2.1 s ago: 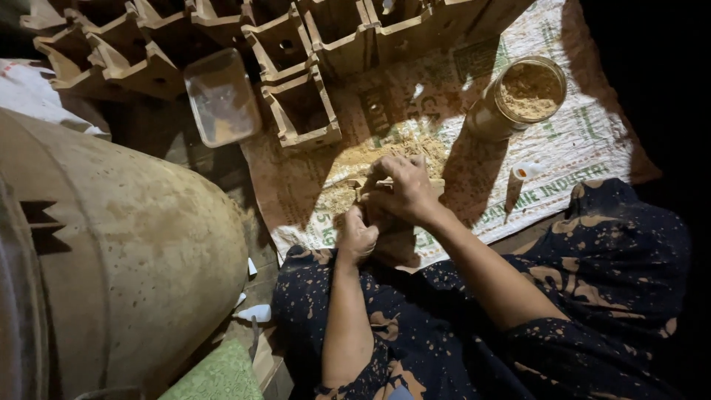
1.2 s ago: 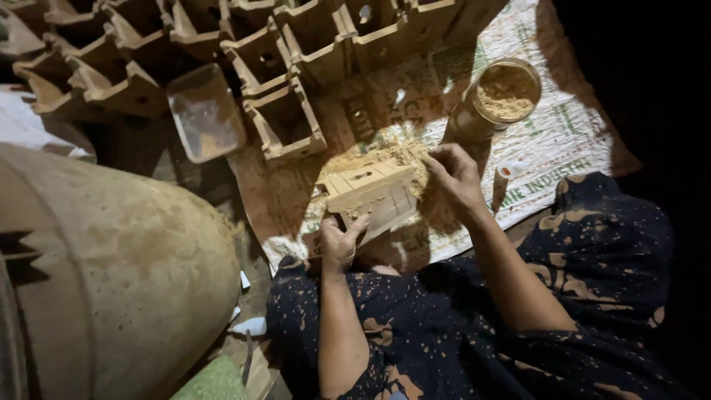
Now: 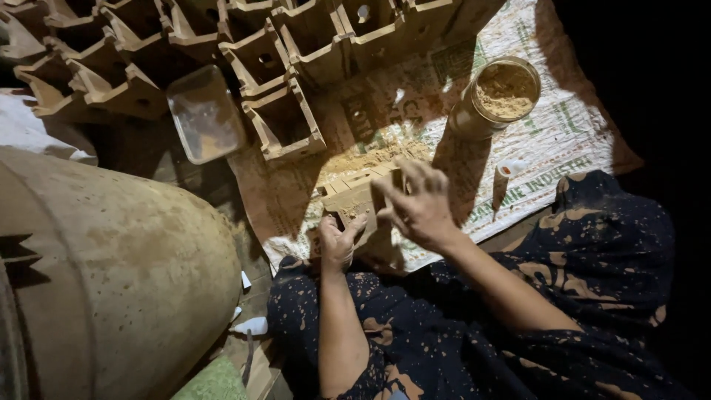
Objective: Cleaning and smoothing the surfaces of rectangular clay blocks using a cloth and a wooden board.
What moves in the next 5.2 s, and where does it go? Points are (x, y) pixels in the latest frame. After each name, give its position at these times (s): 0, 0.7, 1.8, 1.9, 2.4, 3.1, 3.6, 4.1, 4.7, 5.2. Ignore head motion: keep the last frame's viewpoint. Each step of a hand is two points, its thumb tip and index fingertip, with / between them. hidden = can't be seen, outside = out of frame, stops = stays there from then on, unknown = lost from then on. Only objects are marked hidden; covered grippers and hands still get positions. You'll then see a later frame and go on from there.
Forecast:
right hand: (374, 206)/(373, 179) (359, 218)/(356, 192) (353, 222)/(344, 205) (350, 221)/(340, 201) (344, 190)/(338, 180) (424, 195)/(414, 192) (442, 173)/(438, 175) (410, 198)/(407, 184) (414, 190)/(415, 184) (417, 185)/(418, 175)

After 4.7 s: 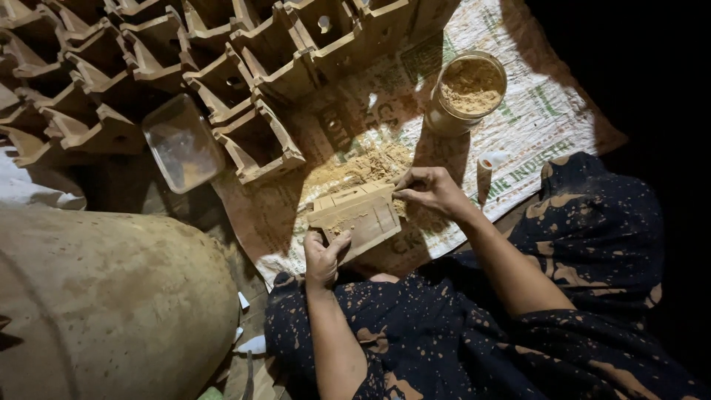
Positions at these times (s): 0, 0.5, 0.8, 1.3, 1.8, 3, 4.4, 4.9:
right hand: (395, 198)/(396, 192) (397, 193)/(397, 182) (398, 187)/(398, 178) (389, 191)/(391, 173) (420, 186)/(409, 179) (388, 200)/(388, 180) (390, 202)/(391, 193) (390, 187)/(392, 180)

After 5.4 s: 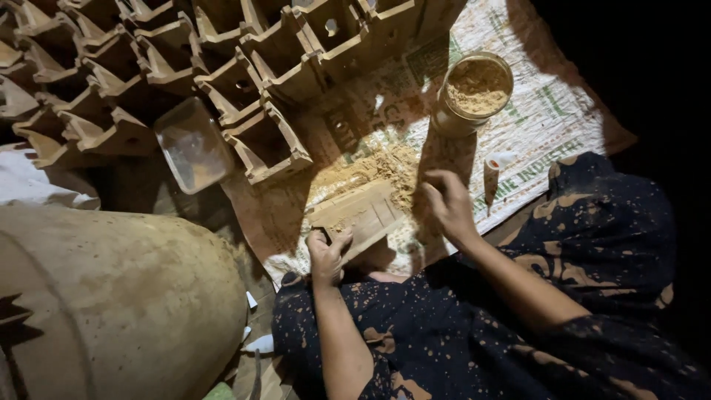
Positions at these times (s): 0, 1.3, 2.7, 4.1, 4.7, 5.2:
rectangular wooden box with hole: (355, 217) (359, 205) stops
small white glue bottle: (500, 161) (348, 231) (329, 239) (330, 238) stops
right hand: (426, 186)/(428, 173) (361, 236)/(356, 223) (341, 241)/(337, 234) (340, 242)/(336, 236) (344, 241)/(341, 231) (347, 239)/(340, 231)

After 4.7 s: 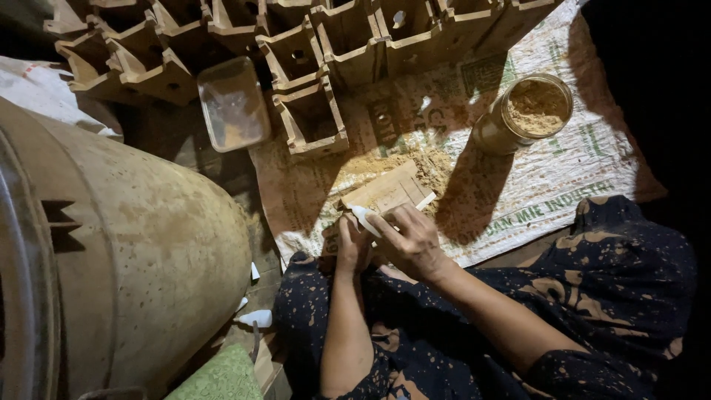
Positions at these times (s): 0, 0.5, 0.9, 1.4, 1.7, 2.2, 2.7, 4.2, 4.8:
rectangular wooden box with hole: (384, 197) (385, 197) (385, 195) (384, 195) (383, 196) (379, 198) (378, 199) (374, 205) (368, 204)
small white glue bottle: (368, 220) (370, 218) (376, 214) (388, 208) (393, 205) (402, 201) (408, 197) (429, 190) (482, 197)
left hand: (376, 227)/(362, 223) (372, 223)/(364, 215) (378, 219)/(370, 218) (373, 226)/(364, 223) (369, 226)/(352, 226) (368, 226)/(354, 222) (372, 229)/(360, 223) (365, 231)/(353, 222) (356, 230)/(345, 216)
right hand: (375, 228)/(375, 219) (380, 227)/(375, 218) (384, 223)/(381, 213) (389, 216)/(390, 207) (392, 212)/(394, 207) (398, 208)/(405, 203) (407, 204)/(411, 200) (426, 192)/(429, 190) (476, 203)/(486, 191)

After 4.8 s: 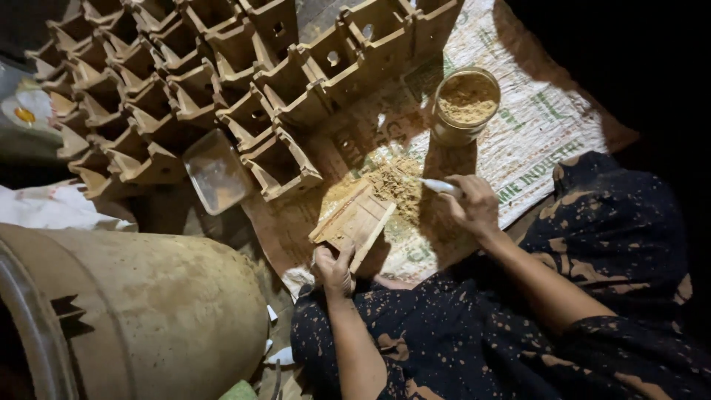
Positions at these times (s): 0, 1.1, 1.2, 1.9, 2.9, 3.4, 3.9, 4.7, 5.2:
rectangular wooden box with hole: (353, 222) (342, 203) (340, 207) (341, 219) (374, 238) (371, 234) (341, 231) (374, 232) (380, 236)
small white glue bottle: (442, 188) (494, 166) (495, 170) (487, 178) stops
left hand: (348, 249)/(335, 239) (366, 235)/(360, 229) (364, 235)/(356, 230) (335, 247)/(320, 253) (308, 255)/(333, 265) (355, 240)/(347, 264) (324, 247)/(321, 250) (352, 245)/(349, 246) (363, 244)/(359, 249)
right hand: (444, 193)/(449, 179) (485, 171)/(499, 160) (487, 172)/(500, 162) (503, 186)/(504, 155) (403, 231)/(408, 223) (412, 190)/(405, 207) (423, 215)/(416, 185) (418, 196)/(418, 191) (405, 214)/(406, 205)

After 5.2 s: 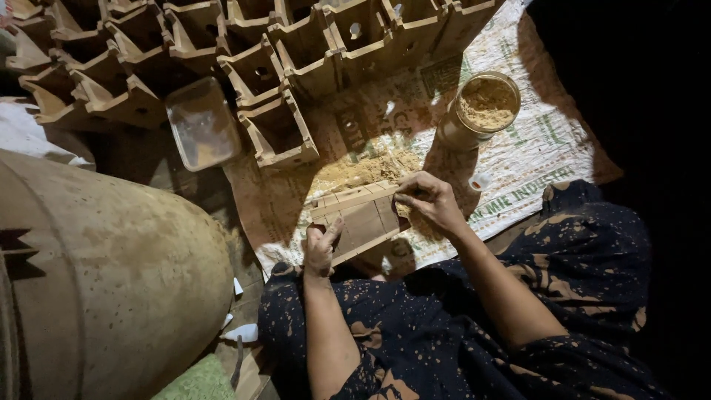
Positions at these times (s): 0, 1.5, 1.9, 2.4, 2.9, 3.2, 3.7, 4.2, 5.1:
left hand: (337, 224)/(332, 229) (324, 212)/(318, 202) (333, 218)/(326, 221) (337, 222)/(335, 218) (338, 225)/(339, 221) (341, 224)/(342, 223) (325, 213)/(322, 207) (334, 216)/(325, 218) (338, 221)/(339, 226)
right hand: (393, 199)/(396, 190) (407, 205)/(396, 198) (393, 201)/(394, 194) (389, 197)/(391, 187) (394, 198)/(390, 185) (385, 199)/(388, 190) (411, 187)/(407, 179) (410, 191)/(411, 185) (378, 195)/(384, 186)

